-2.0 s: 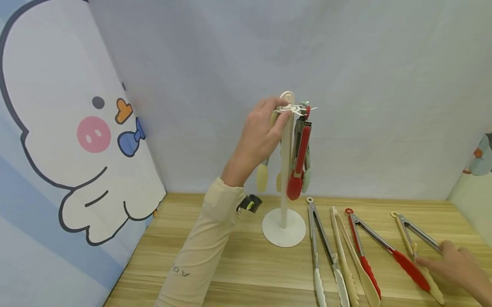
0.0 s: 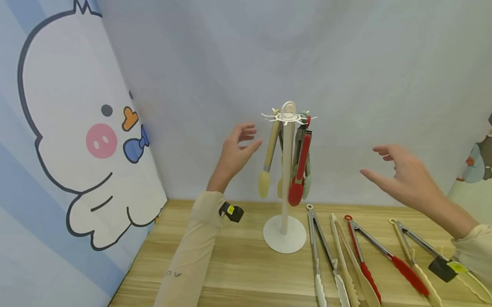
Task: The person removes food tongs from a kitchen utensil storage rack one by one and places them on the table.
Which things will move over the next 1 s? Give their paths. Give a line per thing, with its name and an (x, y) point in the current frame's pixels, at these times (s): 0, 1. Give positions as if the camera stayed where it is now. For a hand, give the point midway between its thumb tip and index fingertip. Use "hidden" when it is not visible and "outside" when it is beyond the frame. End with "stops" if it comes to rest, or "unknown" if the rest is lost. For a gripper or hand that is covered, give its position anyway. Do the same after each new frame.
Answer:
right hand: (356, 161) (297, 126)

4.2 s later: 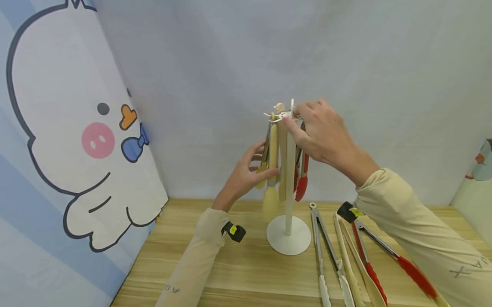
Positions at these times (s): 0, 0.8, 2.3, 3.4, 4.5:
steel tongs with yellow tips: (271, 162) (265, 168) (249, 175) (247, 192) (248, 207)
left hand: (268, 154) (263, 158) (249, 165) (246, 178) (248, 193)

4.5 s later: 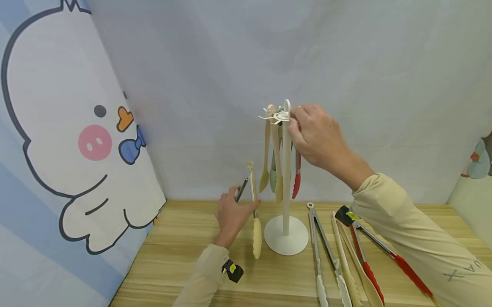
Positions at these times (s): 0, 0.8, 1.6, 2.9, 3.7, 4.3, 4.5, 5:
steel tongs with yellow tips: (248, 204) (244, 224) (244, 227) (247, 234) (249, 235) stops
left hand: (247, 190) (250, 204) (249, 208) (251, 220) (249, 214) (241, 191) (244, 184) (254, 172)

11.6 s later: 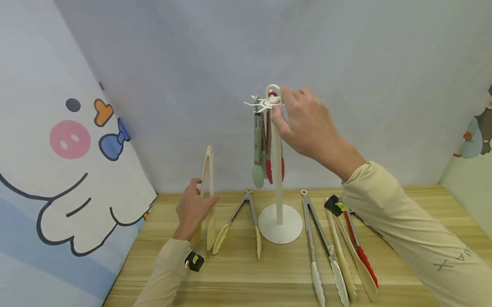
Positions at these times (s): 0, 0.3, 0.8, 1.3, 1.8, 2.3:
beige plastic tongs: hidden (206, 204) (205, 214) (206, 222) (204, 226) (205, 228)

